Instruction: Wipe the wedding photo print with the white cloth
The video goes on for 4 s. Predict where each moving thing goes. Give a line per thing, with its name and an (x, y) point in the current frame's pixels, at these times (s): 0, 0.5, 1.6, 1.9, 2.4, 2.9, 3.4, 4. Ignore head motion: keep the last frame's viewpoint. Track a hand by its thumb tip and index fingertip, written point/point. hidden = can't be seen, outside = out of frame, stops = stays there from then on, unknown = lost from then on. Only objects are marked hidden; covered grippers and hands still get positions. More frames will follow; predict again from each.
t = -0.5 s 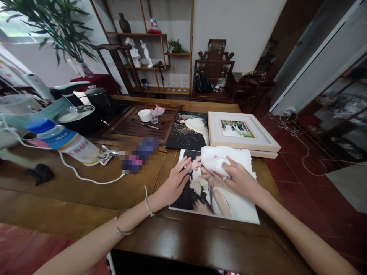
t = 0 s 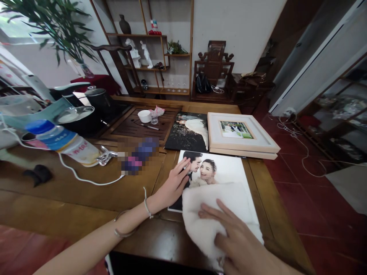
white cloth: (218, 214) (224, 167) (224, 163) (220, 188) (226, 171) (229, 210) (236, 165) (235, 192)
right hand: (224, 251)/(214, 250) (222, 182)/(214, 181) (221, 178)/(214, 178) (220, 212)/(211, 210) (220, 191)/(210, 186) (247, 245)/(235, 247) (235, 178)/(231, 180) (246, 217)/(235, 219)

